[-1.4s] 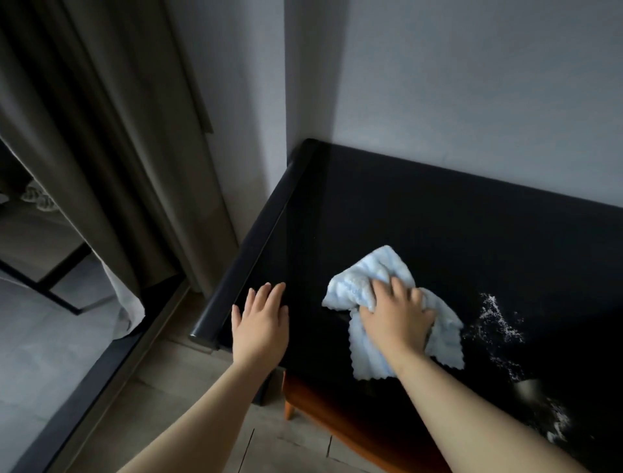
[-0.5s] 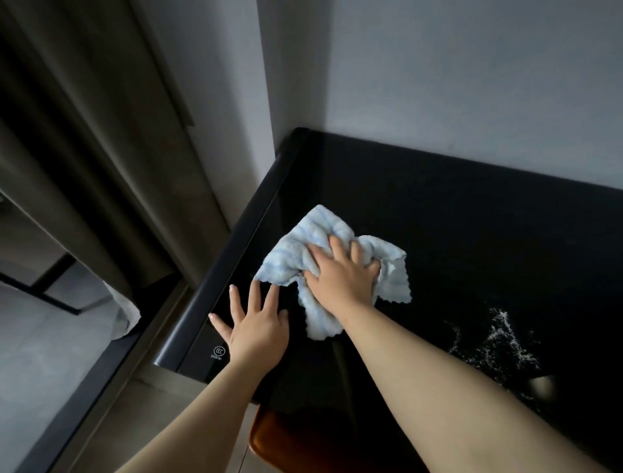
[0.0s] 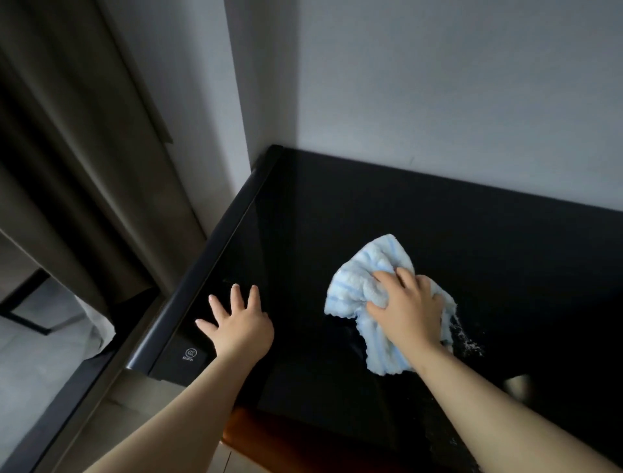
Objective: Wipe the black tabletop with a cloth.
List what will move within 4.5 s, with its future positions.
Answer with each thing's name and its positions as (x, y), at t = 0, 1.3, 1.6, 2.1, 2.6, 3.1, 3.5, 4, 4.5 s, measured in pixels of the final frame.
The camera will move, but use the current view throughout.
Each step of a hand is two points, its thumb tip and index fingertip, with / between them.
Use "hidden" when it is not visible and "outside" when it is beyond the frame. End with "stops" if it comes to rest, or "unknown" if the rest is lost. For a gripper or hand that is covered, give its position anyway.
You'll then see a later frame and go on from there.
light blue cloth: (387, 302) (445, 411) (449, 426) (580, 465) (548, 431) (365, 352) (417, 341) (245, 348) (253, 347)
left hand: (261, 305)/(250, 279) (321, 361)/(318, 324) (342, 378)/(332, 338) (366, 396)/(357, 352) (387, 364)/(378, 330) (300, 353)/(304, 327) (291, 339)/(293, 309) (172, 369)/(175, 330) (178, 348)/(177, 318)
right hand: (371, 296)/(373, 271) (415, 438)/(414, 387) (427, 442)/(420, 403) (559, 433)/(553, 407) (517, 423)/(532, 395) (331, 359)/(333, 329) (398, 346)/(408, 324) (226, 375)/(229, 353) (230, 373)/(232, 347)

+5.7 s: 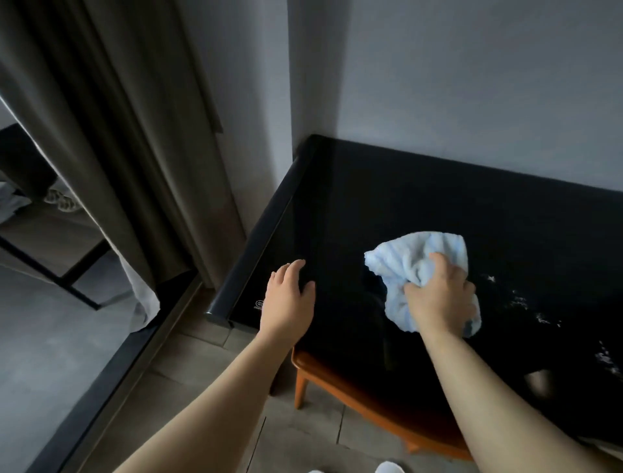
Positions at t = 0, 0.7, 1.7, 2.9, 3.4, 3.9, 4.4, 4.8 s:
light blue cloth: (426, 280) (284, 272) (209, 282) (326, 248) (188, 291) (216, 304) (393, 323) (282, 320)
left hand: (309, 275)/(299, 253) (330, 257)/(308, 235) (218, 255)/(204, 255) (353, 236)/(353, 221) (190, 268)/(184, 265) (237, 289)/(230, 278) (422, 319)/(420, 284) (313, 311)/(307, 299)
right hand: (414, 281)/(429, 256) (380, 283)/(387, 260) (375, 281)/(378, 262) (413, 269)/(410, 247) (338, 268)/(341, 248) (351, 289)/(352, 269) (463, 339)/(463, 316) (467, 365)/(463, 342)

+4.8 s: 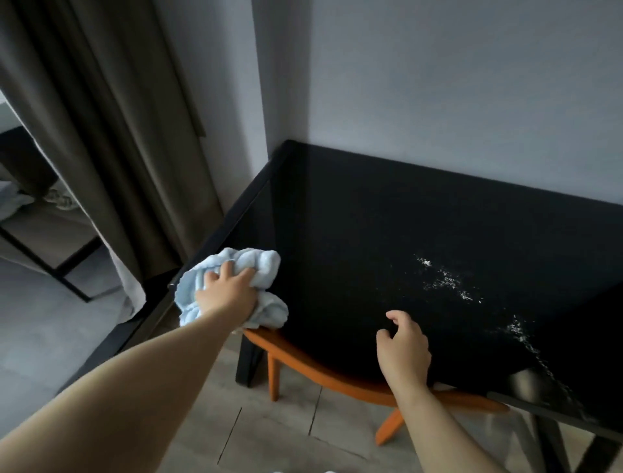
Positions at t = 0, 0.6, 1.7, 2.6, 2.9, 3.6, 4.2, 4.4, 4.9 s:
light blue cloth: (232, 290) (162, 289) (368, 271) (393, 234) (463, 276) (465, 275) (461, 218) (467, 220) (497, 218)
left hand: (258, 282)/(257, 274) (178, 277)/(170, 262) (398, 258)/(393, 239) (421, 229)/(413, 206) (495, 283)/(507, 265) (495, 266)/(505, 254) (487, 214)/(489, 196) (497, 222)/(500, 205) (529, 228)/(531, 216)
right hand: (385, 327)/(386, 310) (321, 316)/(323, 298) (510, 288)/(510, 274) (552, 313)/(554, 282) (549, 312)/(553, 283) (557, 309)/(558, 282) (581, 303)/(573, 294) stops

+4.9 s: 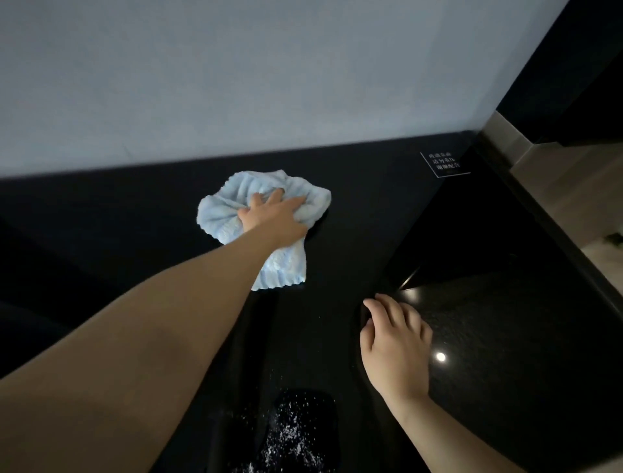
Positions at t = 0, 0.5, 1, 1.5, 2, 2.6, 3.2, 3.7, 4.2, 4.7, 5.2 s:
light blue cloth: (266, 222) (248, 300) (145, 295) (228, 397) (292, 340) (286, 406) outside outside outside (236, 412) (220, 425)
left hand: (303, 225)/(307, 202) (281, 296)/(293, 258) (172, 286)/(179, 236) (262, 408)/(277, 340) (329, 350)/(340, 311) (303, 384)/(300, 323) outside/(248, 439) outside/(187, 443) (110, 440)/(61, 392) (282, 386)/(264, 332) (271, 401)/(258, 345)
right hand: (371, 323)/(367, 309) (373, 328)/(369, 308) (362, 337)/(358, 313) (374, 359)/(375, 327) (434, 412)/(441, 374) (462, 435)/(450, 395) (441, 454)/(425, 403) (447, 446)/(424, 403) (401, 407)/(384, 374) (417, 405)/(402, 371) (478, 434)/(466, 395)

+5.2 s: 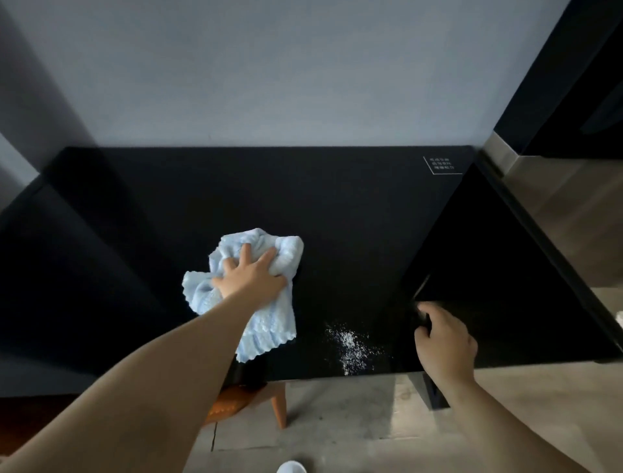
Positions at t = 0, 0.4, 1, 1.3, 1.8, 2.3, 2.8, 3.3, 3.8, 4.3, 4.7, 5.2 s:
light blue cloth: (248, 288) (329, 336) (373, 416) (320, 369) (345, 370) (365, 337) (384, 348) (227, 328) (223, 306) (339, 313) (397, 324) (388, 258)
left hand: (282, 279)/(279, 248) (357, 333)/(369, 311) (401, 416)/(409, 384) (339, 355)/(331, 316) (372, 356)/(353, 332) (382, 327)/(374, 301) (402, 328)/(395, 302) (252, 300)/(229, 279) (254, 285)/(245, 264) (365, 310)/(370, 279) (425, 322)/(433, 299) (421, 254)/(411, 227)
right hand: (423, 328)/(420, 304) (435, 344)/(426, 318) (457, 361)/(434, 339) (446, 364)/(432, 336) (444, 358)/(431, 341) (506, 360)/(490, 344) (493, 350)/(478, 329) (387, 300)/(376, 287) (398, 295)/(388, 282) (450, 299)/(447, 281) (480, 322)/(485, 298) (499, 325)/(494, 295)

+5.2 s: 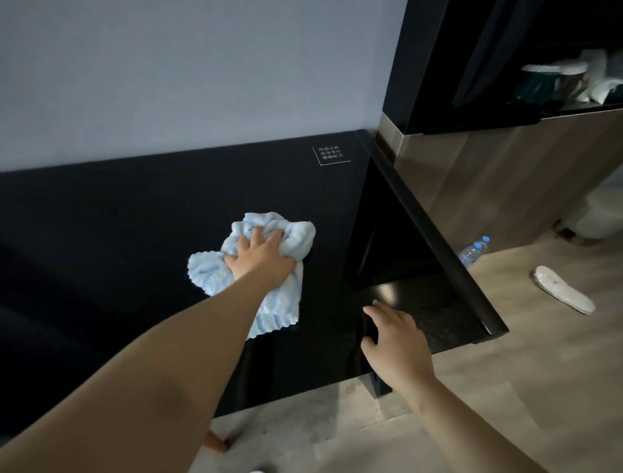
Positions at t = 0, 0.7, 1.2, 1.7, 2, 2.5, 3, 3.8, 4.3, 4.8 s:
light blue cloth: (258, 269) (338, 388) (338, 402) (241, 444) outside (420, 430) (327, 393) (227, 391) (168, 386) (51, 371)
left hand: (291, 259)/(283, 230) (365, 393)/(380, 372) (364, 415)/(382, 377) (275, 443)/(292, 384) outside/(338, 434) (445, 421)/(416, 359) (318, 357)/(301, 326) (68, 415)/(92, 378) outside outside
right hand: (365, 327)/(364, 293) (419, 356)/(413, 323) (428, 381)/(418, 349) (393, 411)/(376, 386) (406, 418)/(390, 401) (407, 373)/(394, 377) (300, 380)/(290, 342) (199, 403)/(189, 397) (144, 394)/(140, 390) (25, 401)/outside

